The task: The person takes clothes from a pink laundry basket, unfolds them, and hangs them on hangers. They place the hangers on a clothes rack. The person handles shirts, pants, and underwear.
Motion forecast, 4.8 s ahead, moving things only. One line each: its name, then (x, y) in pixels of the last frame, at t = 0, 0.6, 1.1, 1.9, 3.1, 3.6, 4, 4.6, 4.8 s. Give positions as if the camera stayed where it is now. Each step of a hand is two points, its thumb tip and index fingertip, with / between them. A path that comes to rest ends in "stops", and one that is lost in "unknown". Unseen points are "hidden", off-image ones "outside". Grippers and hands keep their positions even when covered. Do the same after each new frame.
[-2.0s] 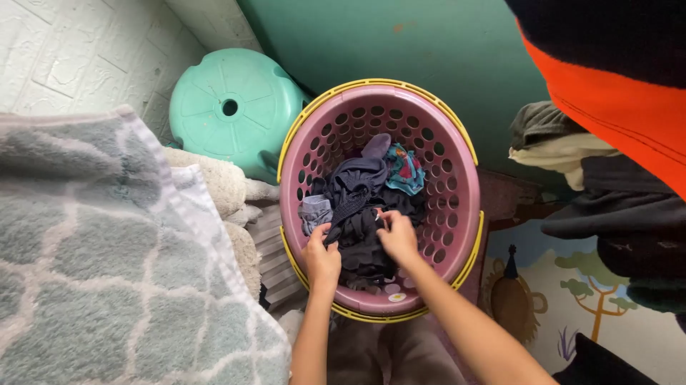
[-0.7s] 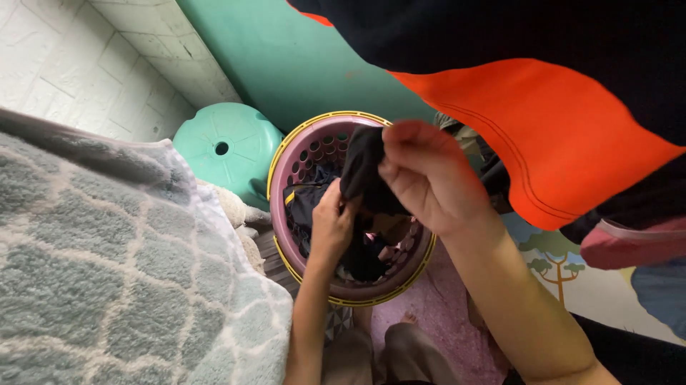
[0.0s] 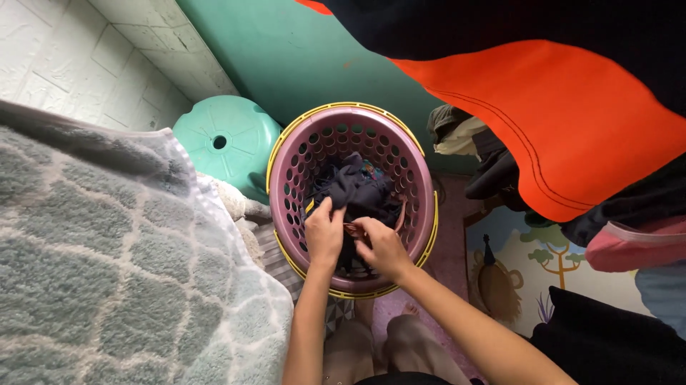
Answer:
black polo shirt: (354, 241) (341, 126) (339, 195) (393, 221) (565, 305) outside outside outside (559, 375)
salmon pink garment: (397, 217) (386, 226) (374, 247) hidden hidden hidden (387, 258) stops
left hand: (342, 206)/(338, 207) (266, 55)/(271, 52) (303, 119)/(311, 114) (408, 236)/(404, 213) (512, 300)/(487, 246) (683, 343)/(643, 353) outside (509, 362)/(512, 351) (537, 346)/(574, 352)
right hand: (354, 241)/(352, 226) (372, 251)/(375, 240) (370, 219)/(379, 173) (421, 224)/(406, 210) outside outside outside outside outside/(605, 384)

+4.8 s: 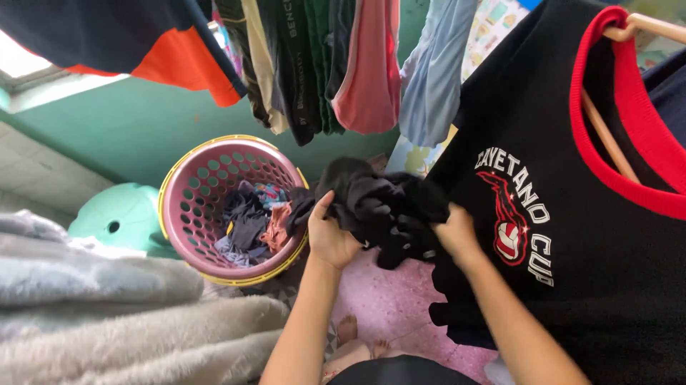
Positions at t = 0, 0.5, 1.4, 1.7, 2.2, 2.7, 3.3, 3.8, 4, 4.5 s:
black polo shirt: (384, 212) (386, 214) (379, 262) (378, 279) (435, 356) outside outside outside outside outside
left hand: (332, 190)/(360, 183) (347, 211)/(355, 211) (305, 207)/(323, 202) (331, 228)/(337, 239) (423, 307)/(406, 313) outside outside outside outside outside
right hand: (430, 217)/(432, 208) (408, 189)/(406, 187) (441, 220)/(421, 232) (443, 267)/(434, 289) (490, 358)/(482, 366) outside outside outside outside outside

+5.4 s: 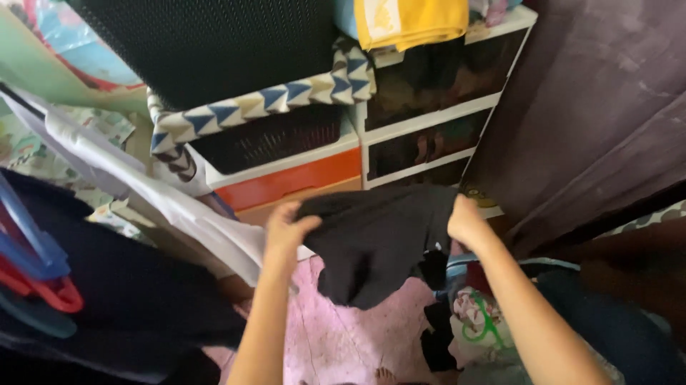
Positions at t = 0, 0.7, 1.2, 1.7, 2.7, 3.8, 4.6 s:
black polo shirt: (377, 241) (329, 266) (305, 301) (348, 248) (255, 325) (271, 328) (280, 301)
left hand: (319, 221)/(307, 205) (356, 195)/(355, 195) (270, 235)/(263, 214) (327, 236)/(331, 223) (275, 340)/(238, 296) (203, 325)/(218, 312) (134, 336)/(123, 296)
right hand: (421, 216)/(440, 203) (345, 245)/(351, 241) (322, 241)/(317, 246) (362, 253)/(357, 222) (259, 282)/(235, 282) (298, 317)/(303, 315) (417, 200)/(425, 187)

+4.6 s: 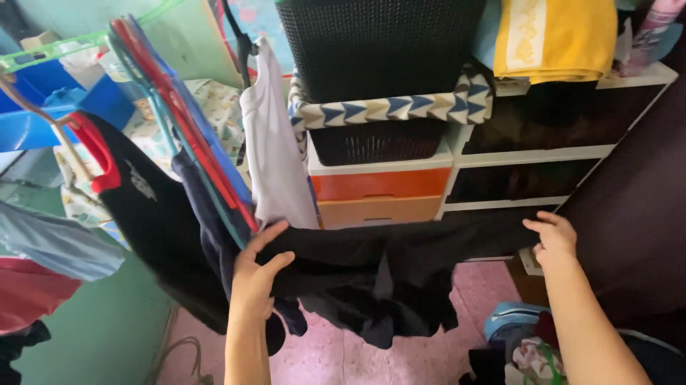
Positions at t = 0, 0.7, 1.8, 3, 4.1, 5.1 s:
black polo shirt: (386, 273) (287, 330) (283, 337) (362, 308) (401, 281) (496, 285)
blue plastic hanger: (209, 134) (209, 134) (217, 103) (404, 269) (424, 229) (549, 223)
left hand: (292, 255)/(288, 223) (272, 280)/(276, 239) (287, 268)/(287, 274) (349, 231)/(353, 250) (338, 246)/(345, 243) (396, 249)/(396, 223)
right hand: (524, 223)/(536, 213) (219, 181)/(196, 167) (243, 130)/(244, 121) (427, 252)/(414, 271) (414, 216)/(428, 234) (549, 203)/(565, 240)

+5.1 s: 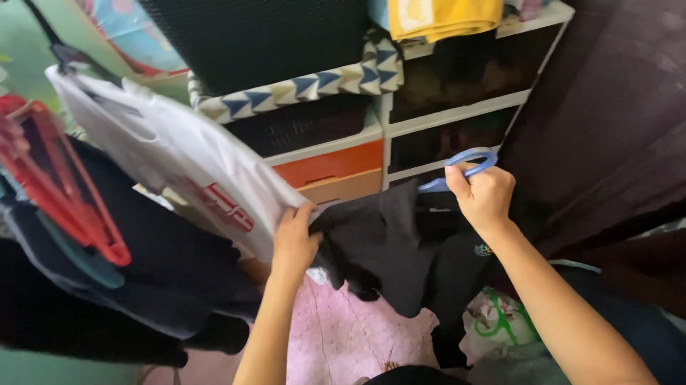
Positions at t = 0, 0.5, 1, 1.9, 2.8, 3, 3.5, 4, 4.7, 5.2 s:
black polo shirt: (413, 251) (402, 233) (380, 232) (346, 243) (342, 243) (354, 234) (411, 220) (376, 157) (266, 79) (271, 127)
blue plastic hanger: (450, 182) (404, 178) (372, 174) (313, 199) (328, 187) (345, 182) (391, 148) (322, 46) outside (201, 11)
left hand: (318, 236)/(314, 210) (397, 186)/(388, 180) (372, 184)/(365, 181) (307, 198)/(300, 197) (325, 192)/(314, 186) (318, 202)/(325, 173) (311, 158)/(323, 146) (273, 106)/(240, 98) (216, 69)/(178, 53) (250, 128)/(234, 115)
right hand: (446, 163)/(467, 195) (459, 187)/(457, 178) (482, 182)/(461, 157) (418, 186)/(416, 192) (389, 198)/(384, 156) (388, 179)/(377, 161) (431, 156)/(426, 135) (357, 44)/(346, 14) outside (279, 75)/(258, 78)

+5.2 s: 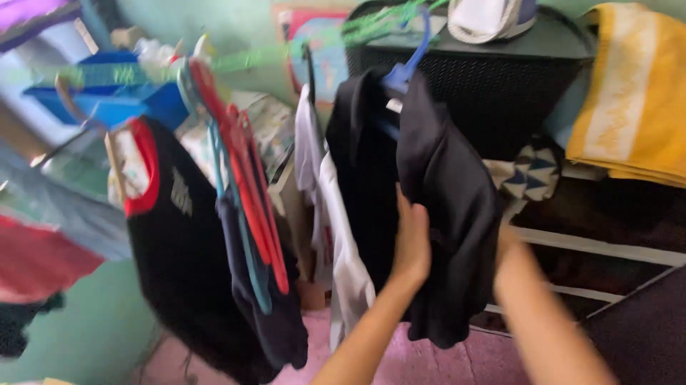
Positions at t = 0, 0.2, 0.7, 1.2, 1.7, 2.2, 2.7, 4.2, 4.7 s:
black polo shirt: (423, 203) (408, 213) (417, 301) hidden hidden hidden hidden hidden hidden
black shirt with yellow trim: hidden hidden outside outside outside outside outside (151, 369) (233, 349)
left hand: (417, 205)/(399, 183) (409, 269)/(392, 256) outside outside outside outside outside (50, 379)/(79, 364) (128, 374)/(136, 380)
right hand: (482, 177)/(444, 163) (433, 296)/(410, 284) outside outside outside outside outside (124, 337)/(129, 333) (264, 291)/(261, 291)

